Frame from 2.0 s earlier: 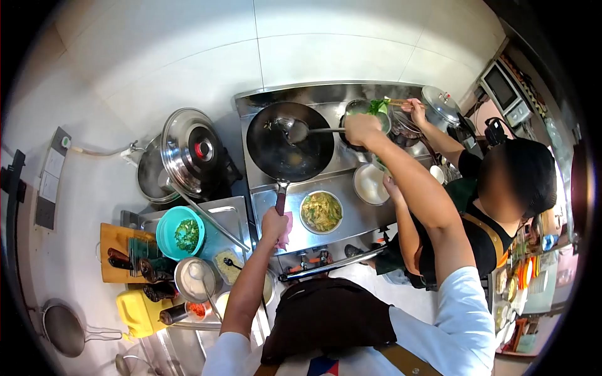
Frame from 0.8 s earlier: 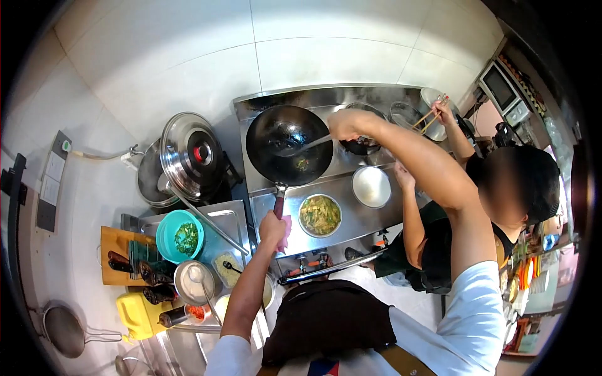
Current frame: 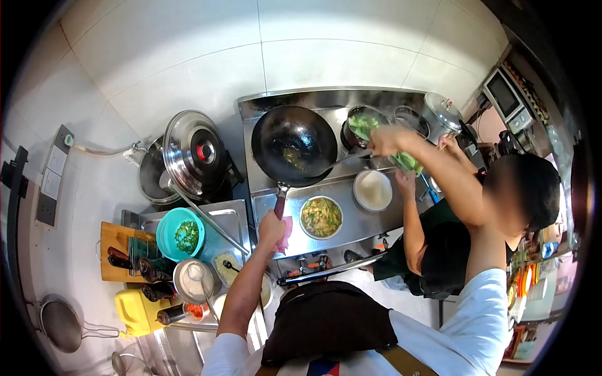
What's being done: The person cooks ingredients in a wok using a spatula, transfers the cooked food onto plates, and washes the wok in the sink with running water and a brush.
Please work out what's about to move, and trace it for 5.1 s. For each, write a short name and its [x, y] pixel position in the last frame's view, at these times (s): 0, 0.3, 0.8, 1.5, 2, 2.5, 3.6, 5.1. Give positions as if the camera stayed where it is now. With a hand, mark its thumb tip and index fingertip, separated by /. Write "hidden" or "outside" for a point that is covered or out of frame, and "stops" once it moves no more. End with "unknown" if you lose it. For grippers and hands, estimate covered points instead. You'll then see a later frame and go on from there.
black wok with red handle: [293, 146] [294, 147] [292, 146] [291, 147] [290, 148] [293, 147] [301, 173] [213, 357]
long metal spatula: [346, 158] [310, 162] [321, 135] [362, 222] [361, 235] [355, 246] [378, 240] outside
left hand: [280, 220]/[276, 217] [283, 221]/[276, 218] [278, 220]/[273, 217] [275, 219]/[273, 216] [277, 220]/[275, 220] [278, 220]/[274, 219] [301, 272]/[296, 272] outside
right hand: [379, 151]/[377, 152] [346, 190]/[343, 182] [363, 171]/[360, 159] [403, 243]/[407, 240] [401, 272]/[403, 265] [373, 290]/[377, 279] [395, 296]/[387, 286] outside

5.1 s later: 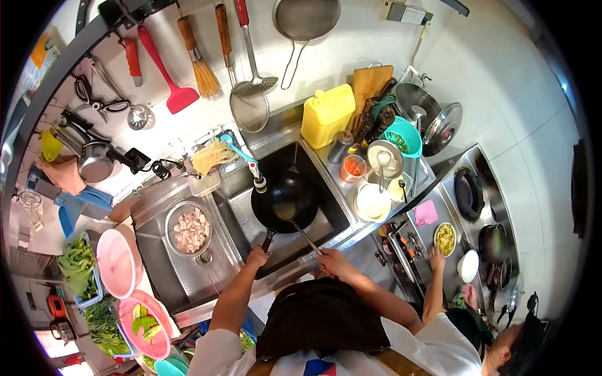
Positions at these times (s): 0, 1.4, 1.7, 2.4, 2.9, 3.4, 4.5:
long metal spatula: [301, 231] [297, 220] [288, 188] [298, 191] [270, 209] [267, 202] [273, 233]
bamboo wok brush: [198, 62] [198, 62] [198, 62] [198, 62] [198, 62] [198, 62] [282, 187]
left hand: [269, 252]/[261, 250] [277, 257]/[272, 257] [276, 257]/[272, 259] [272, 257]/[265, 259] [267, 208]/[271, 205] [263, 192]/[267, 187] [275, 256]/[274, 254]
right hand: [317, 255]/[318, 263] [307, 224]/[307, 227] [292, 197]/[296, 198] [314, 207]/[312, 204] [269, 194]/[269, 197] [271, 159]/[271, 163] [287, 185]/[290, 183]

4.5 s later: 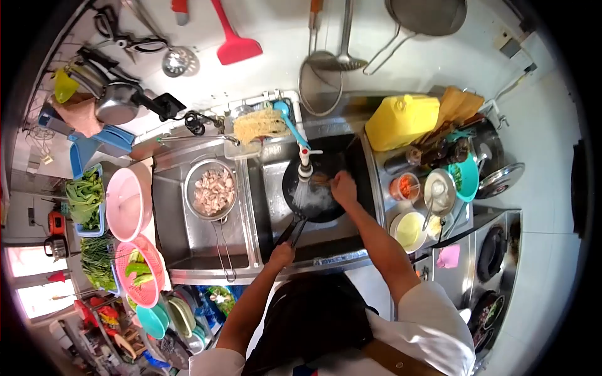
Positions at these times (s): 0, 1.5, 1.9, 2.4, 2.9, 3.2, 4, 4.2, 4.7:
long metal spatula: [299, 224] [285, 227] [275, 221] [275, 220] [272, 219] [269, 216] [284, 226] [284, 227] [290, 224]
bamboo wok brush: [326, 180] [311, 211] [317, 210] [333, 194] [330, 220] [341, 175] [324, 198] [335, 209] [320, 216]
left hand: [293, 249]/[293, 245] [279, 264]/[283, 275] [272, 262]/[278, 272] [269, 261]/[273, 271] [269, 261]/[273, 269] [268, 260]/[272, 268] [279, 259]/[280, 267] [280, 257]/[280, 266] [289, 250]/[288, 259]
right hand: [332, 181]/[336, 179] [320, 218]/[321, 213] [319, 220]/[318, 207] [328, 213]/[328, 198] [333, 235]/[329, 220] [342, 193]/[341, 176] [321, 204]/[321, 195] [334, 218]/[334, 207] [327, 226]/[324, 219]

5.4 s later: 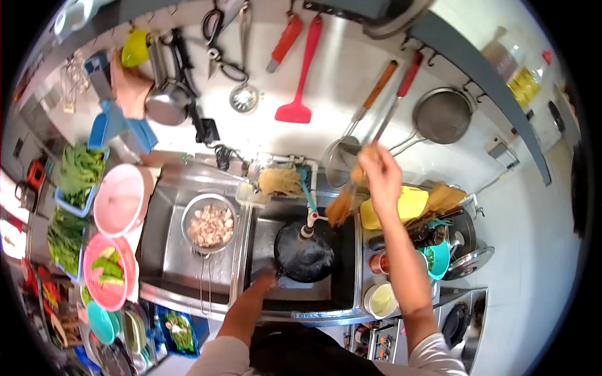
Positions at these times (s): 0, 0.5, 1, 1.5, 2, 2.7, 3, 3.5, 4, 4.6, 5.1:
black wok with red handle: [306, 251] [306, 249] [306, 249] [311, 275] [328, 269] [438, 317] [468, 325] [466, 329] stops
long metal spatula: [281, 273] [283, 270] [294, 268] [299, 287] [307, 310] [411, 363] [446, 350] [454, 335] stops
bamboo wok brush: [350, 190] [357, 111] [346, 106] [346, 93] [346, 93] [346, 93] [346, 93] hidden hidden hidden hidden
white tap lever with red cap: [316, 217] [316, 217] [316, 217] [310, 220] [319, 230] hidden hidden hidden hidden hidden hidden
left hand: [279, 284]/[275, 281] [273, 295]/[268, 295] [295, 301]/[289, 308] [300, 310]/[300, 310] [305, 339]/[309, 340] outside outside [447, 353]/[447, 350] [448, 346]/[444, 346] [445, 338]/[437, 340] [411, 352]/[405, 351]
right hand: [361, 158]/[371, 146] [353, 51]/[368, 54] [354, 67]/[370, 63] [307, 233]/[311, 230] [392, 294]/[394, 277] outside/[411, 370] outside outside outside outside outside

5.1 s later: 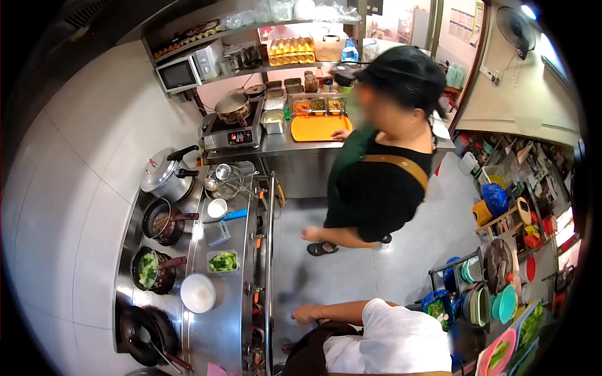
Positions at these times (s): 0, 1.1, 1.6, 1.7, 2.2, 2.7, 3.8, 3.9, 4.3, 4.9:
pink cloth: [216, 370] [216, 370] [216, 375] [218, 374] [205, 371] [199, 317] [204, 373] stops
left hand: [227, 372]/[234, 372] [261, 369]/[254, 365] outside [223, 375]/[211, 375] [205, 370]/[195, 369] [201, 324]/[194, 317] [258, 356]/[254, 354] stops
right hand: [299, 320]/[297, 319] [283, 336]/[280, 331] [289, 336]/[288, 331] [293, 335]/[289, 330] [303, 333]/[302, 326] [341, 335]/[340, 329] [282, 309]/[280, 306] [283, 307]/[280, 304] [277, 296]/[274, 294] [277, 295]/[275, 294]

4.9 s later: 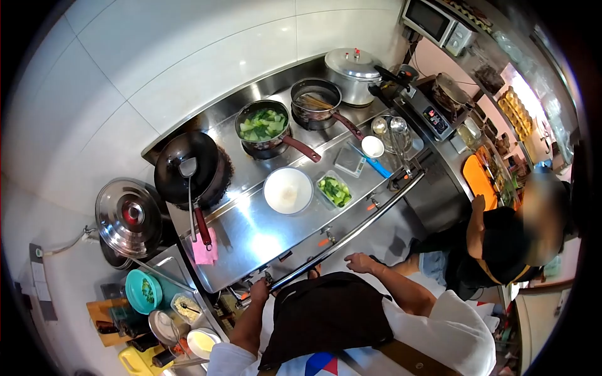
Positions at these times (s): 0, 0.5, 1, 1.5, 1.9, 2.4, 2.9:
large white bowl: [288, 191] [288, 191] [288, 191] [289, 191] [274, 224] [249, 258] [265, 320]
left hand: [269, 287]/[265, 283] [268, 285]/[265, 283] [266, 285]/[264, 283] [250, 294]/[250, 296] [257, 304]/[260, 304] [258, 322]/[258, 318] [274, 346]/[275, 343]
right hand: [347, 266]/[345, 261] [334, 269]/[331, 263] [313, 266]/[312, 263] [297, 203]/[294, 206] [291, 236]/[289, 237] [274, 266]/[271, 271] [290, 326]/[293, 330]

